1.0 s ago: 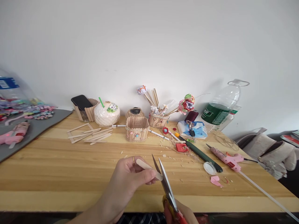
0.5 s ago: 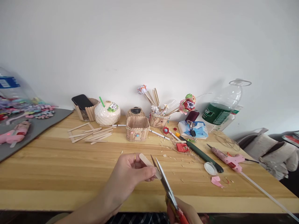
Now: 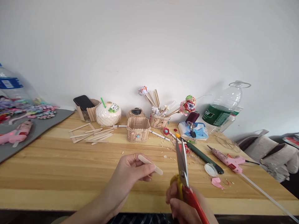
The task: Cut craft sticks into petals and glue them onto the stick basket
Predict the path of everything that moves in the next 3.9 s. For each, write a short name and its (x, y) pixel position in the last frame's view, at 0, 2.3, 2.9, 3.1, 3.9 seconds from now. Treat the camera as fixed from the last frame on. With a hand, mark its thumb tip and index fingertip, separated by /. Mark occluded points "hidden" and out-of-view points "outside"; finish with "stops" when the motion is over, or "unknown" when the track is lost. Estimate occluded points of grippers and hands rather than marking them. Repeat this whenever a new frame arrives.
red and yellow scissors: (185, 182) hidden (172, 189) (170, 187) (168, 186)
wooden craft stick: (150, 165) (150, 181) (149, 171) (147, 169) (145, 167)
left hand: (158, 165)/(154, 172) (158, 177)/(156, 179) (156, 167)/(154, 170) (154, 166)/(152, 170) (152, 163)/(150, 168)

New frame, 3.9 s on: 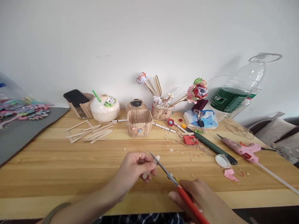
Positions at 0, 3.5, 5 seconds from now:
red and yellow scissors: (178, 185) (195, 151) (172, 135)
wooden craft stick: (150, 168) (173, 143) (173, 143)
left hand: (158, 163)/(156, 168) (138, 148)/(143, 149) (152, 144)/(160, 144)
right hand: (167, 191)/(187, 206) (190, 155)/(194, 176) (155, 143)/(162, 142)

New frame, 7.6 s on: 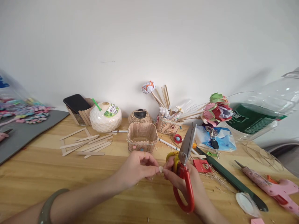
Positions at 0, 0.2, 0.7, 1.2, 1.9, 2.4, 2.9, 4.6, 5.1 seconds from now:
red and yellow scissors: (183, 165) (183, 164) (180, 163) (167, 172) stops
small craft stick tip piece: (161, 169) (161, 169) (160, 165) (152, 144) (152, 147) stops
left hand: (163, 169)/(158, 170) (161, 169)/(158, 171) (161, 165)/(157, 167) (152, 144)/(150, 146) (153, 145)/(152, 149) stops
right hand: (160, 171)/(167, 171) (161, 169)/(167, 171) (161, 167)/(167, 171) (162, 184)/(165, 192) (158, 184)/(161, 188) (160, 184)/(162, 189) (160, 182)/(162, 187) (160, 182)/(166, 188) (160, 181)/(167, 187)

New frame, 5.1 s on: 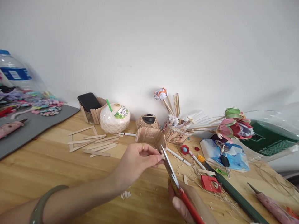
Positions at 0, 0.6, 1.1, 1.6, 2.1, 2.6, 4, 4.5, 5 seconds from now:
red and yellow scissors: (178, 186) (177, 187) (177, 187) (176, 188) (176, 188) (177, 189) hidden hidden (194, 209)
small craft stick tip piece: (163, 157) (161, 156) (162, 157) (162, 158) (161, 158) (162, 158) (165, 175) (172, 190) (163, 192)
left hand: (165, 157)/(162, 159) (163, 156)/(162, 158) (162, 157)/(162, 160) (163, 157)/(163, 159) (162, 157)/(161, 159) (163, 158)/(163, 159) (167, 174)/(167, 179) (176, 191)/(175, 197) (167, 190)/(160, 189)

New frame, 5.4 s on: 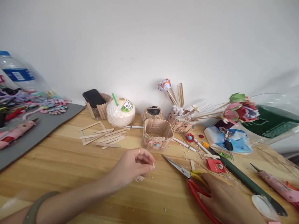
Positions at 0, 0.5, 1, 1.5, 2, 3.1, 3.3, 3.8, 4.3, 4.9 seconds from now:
red and yellow scissors: (192, 176) (183, 166) stops
small craft stick tip piece: (154, 166) (137, 162) (137, 162) (137, 162) (139, 157) (139, 159) (136, 159) (133, 159) (134, 160) (135, 162)
left hand: (155, 167)/(153, 164) (136, 159)/(137, 161) (133, 160)/(136, 163) (133, 160)/(135, 163) (139, 157)/(138, 159) (138, 159)/(138, 159) (135, 159)/(135, 159) (130, 157)/(132, 159) (130, 158)/(133, 161) (130, 160)/(133, 164)
right hand: (194, 183)/(198, 188) (187, 171)/(189, 164) (161, 167)/(158, 167) (147, 161)/(144, 167) (141, 159)/(139, 162) (142, 157)/(138, 163) (146, 155)/(141, 160) (147, 158)/(142, 161) (142, 163)/(139, 166) (141, 163)/(138, 166)

